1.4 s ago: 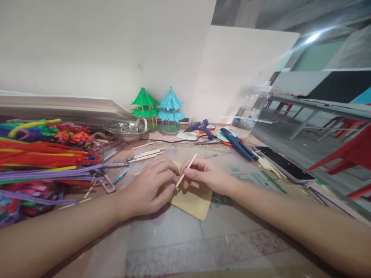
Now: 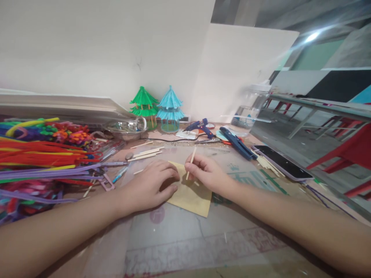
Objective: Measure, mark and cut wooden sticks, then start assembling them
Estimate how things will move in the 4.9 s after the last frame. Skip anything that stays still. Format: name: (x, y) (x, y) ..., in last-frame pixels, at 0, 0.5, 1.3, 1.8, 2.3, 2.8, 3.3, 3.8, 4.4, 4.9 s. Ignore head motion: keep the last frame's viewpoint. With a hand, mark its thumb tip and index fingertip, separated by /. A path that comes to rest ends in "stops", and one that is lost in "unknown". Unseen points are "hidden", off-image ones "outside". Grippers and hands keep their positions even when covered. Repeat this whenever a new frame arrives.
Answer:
short wooden stick: (191, 163) (189, 174) (194, 158) (187, 165) (186, 167) (186, 168) (187, 169) (188, 168) (194, 164) (200, 171)
short wooden stick: (141, 171) (141, 171) (141, 171) (141, 171) (141, 171) (141, 171) (141, 171) (141, 171) (168, 162) (183, 171)
right hand: (181, 165)/(187, 170) (182, 179)/(187, 186) (185, 159)/(190, 162) (187, 164)/(184, 167) (185, 168)/(184, 169) (184, 168)/(184, 169) (184, 168)/(183, 168) (186, 158)/(186, 173) (191, 154)/(185, 168) (180, 172)/(172, 180)

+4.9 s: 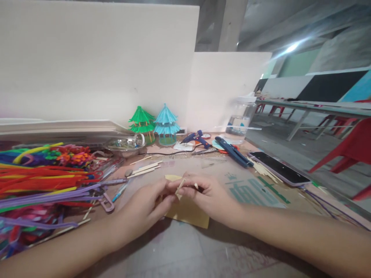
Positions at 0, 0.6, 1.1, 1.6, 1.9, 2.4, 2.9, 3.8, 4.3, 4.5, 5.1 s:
yellow sandpaper sheet: (187, 208) (187, 208) (186, 208) (186, 206) (185, 209) (186, 208) (188, 206) (185, 206) (187, 204) (185, 204) (184, 201)
short wooden stick: (196, 185) (204, 180) (194, 185) (193, 183) (192, 194) (191, 187) (191, 188) (193, 205) (192, 185) (192, 204) (194, 209)
short wooden stick: (180, 186) (185, 193) (191, 181) (190, 181) (188, 193) (188, 189) (188, 190) (188, 199) (190, 182) (188, 198) (190, 201)
left hand: (174, 195)/(179, 199) (173, 198)/(177, 191) (173, 200)/(182, 189) (178, 210)/(182, 191) (177, 199)/(182, 195) (177, 203)/(176, 180) (171, 221)/(172, 183) (179, 212)/(177, 192) (177, 211)/(178, 192) (177, 210)/(176, 192) (176, 209)/(177, 189)
right hand: (176, 188)/(170, 197) (182, 182)/(175, 183) (182, 184)/(187, 193) (185, 188)/(186, 194) (180, 195)/(185, 204) (178, 188)/(187, 198) (178, 189)/(186, 198) (179, 199)/(182, 207) (184, 191)/(184, 197) (182, 198)/(183, 203) (184, 200)/(185, 207)

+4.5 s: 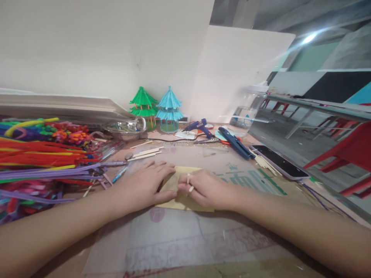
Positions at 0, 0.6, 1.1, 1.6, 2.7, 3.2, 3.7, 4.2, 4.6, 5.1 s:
yellow sandpaper sheet: (184, 188) (184, 185) (185, 185) (185, 186) (183, 185) (183, 185) (183, 185) (183, 185) (183, 181) (183, 181)
short wooden stick: (191, 188) (193, 193) (192, 187) (199, 163) (197, 163) (194, 162) (196, 164) (196, 164) (196, 161) (194, 173)
short wooden stick: (188, 183) (190, 185) (188, 179) (188, 167) (188, 165) (187, 167) (190, 167) (189, 167) (190, 168) (189, 175)
left hand: (176, 194)/(175, 177) (175, 193)/(176, 174) (175, 191)/(177, 173) (178, 183)/(182, 184) (174, 177)/(176, 176) (172, 176)/(172, 181) (167, 172)/(168, 180) (176, 181)/(174, 186) (177, 189)/(181, 177) (177, 189)/(179, 182)
right hand: (181, 183)/(182, 188) (183, 185)/(184, 191) (182, 182)/(182, 188) (184, 164)/(188, 169) (186, 164)/(184, 166) (183, 166)/(183, 168) (187, 168)/(185, 169) (186, 166)/(185, 170) (185, 162)/(189, 174) (186, 171)/(185, 178)

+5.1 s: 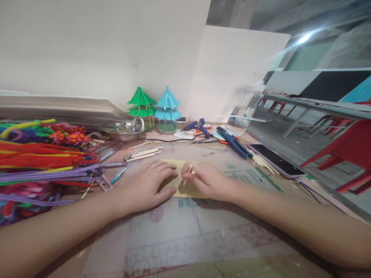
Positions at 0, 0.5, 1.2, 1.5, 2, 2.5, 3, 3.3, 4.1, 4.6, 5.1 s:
short wooden stick: (193, 172) (191, 162) (191, 160) (190, 169) (194, 164) (194, 177) (196, 168) (205, 154) (198, 163) (189, 161) (193, 184)
short wooden stick: (188, 174) (188, 164) (188, 161) (186, 172) (191, 164) (189, 176) (192, 168) (196, 156) (194, 162) (185, 161) (189, 182)
left hand: (176, 188)/(178, 181) (175, 188)/(178, 179) (175, 187)/(178, 178) (176, 188)/(179, 180) (175, 187)/(178, 177) (175, 187)/(179, 176) (175, 185)/(177, 175) (174, 186)/(176, 175) (172, 180)/(175, 170) (124, 160)/(130, 162) (155, 167)/(156, 172)
right hand: (185, 170)/(184, 178) (183, 167)/(183, 174) (184, 165)/(183, 171) (183, 170)/(184, 178) (186, 168)/(186, 174) (186, 173)/(186, 180) (186, 170)/(189, 177) (194, 146)/(194, 156) (187, 154)/(187, 166) (177, 162)/(178, 173) (187, 181)/(171, 173)

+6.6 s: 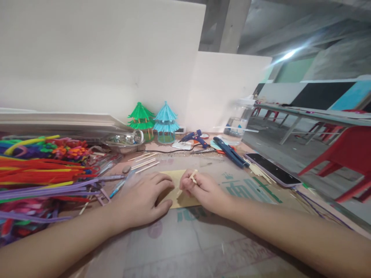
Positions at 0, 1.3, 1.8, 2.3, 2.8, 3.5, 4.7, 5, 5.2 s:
yellow sandpaper sheet: (180, 190) (183, 191) (184, 204) (184, 204) (187, 205) (187, 204) (186, 204) (183, 206) (183, 206)
short wooden stick: (194, 181) (203, 173) (195, 179) (193, 179) (198, 175) (198, 179) (201, 172) stops
short wooden stick: (192, 178) (202, 170) (194, 178) (191, 178) (196, 174) (197, 177) (200, 170) stops
left hand: (171, 201)/(178, 191) (171, 202)/(175, 185) (173, 203)/(177, 193) (175, 201)/(175, 195) (180, 195)/(176, 195) (180, 192)/(175, 195) (179, 192)/(176, 195) (181, 184)/(181, 188) (185, 186)/(185, 190)
right hand: (182, 178)/(183, 191) (186, 171)/(182, 175) (183, 175)/(184, 183) (185, 176)/(185, 184) (188, 175)/(190, 183) (186, 175)/(186, 184) (187, 170)/(191, 179) (189, 165)/(189, 173) (189, 166)/(188, 173)

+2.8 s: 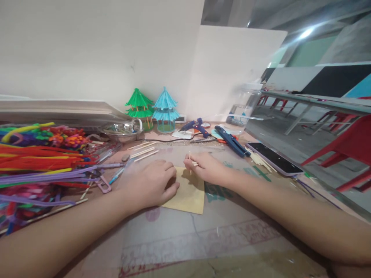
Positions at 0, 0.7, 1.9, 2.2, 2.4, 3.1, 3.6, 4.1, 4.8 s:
short wooden stick: (195, 164) (195, 167) (199, 160) (199, 158) (199, 158) (198, 155) (196, 158) (194, 171) (192, 173)
short wooden stick: (194, 163) (194, 165) (197, 159) (198, 157) (197, 158) (196, 155) (194, 157) (192, 169) (190, 172)
short wooden stick: (190, 163) (189, 160) (189, 161) (188, 158) (187, 160) (185, 160) (182, 162) (181, 157) (182, 169)
left hand: (177, 182)/(172, 182) (176, 180)/(172, 183) (176, 180)/(173, 183) (177, 173)/(178, 176) (181, 174)/(181, 178) (181, 174)/(181, 181) (180, 175)/(181, 179) (177, 172)/(173, 181) (175, 180)/(176, 177)
right hand: (185, 164)/(187, 172) (183, 163)/(183, 173) (184, 158)/(188, 168) (186, 154)/(185, 161) (185, 154)/(185, 161) (181, 156)/(181, 165) (178, 164)/(174, 173) (182, 163)/(175, 159) (176, 167)/(183, 177)

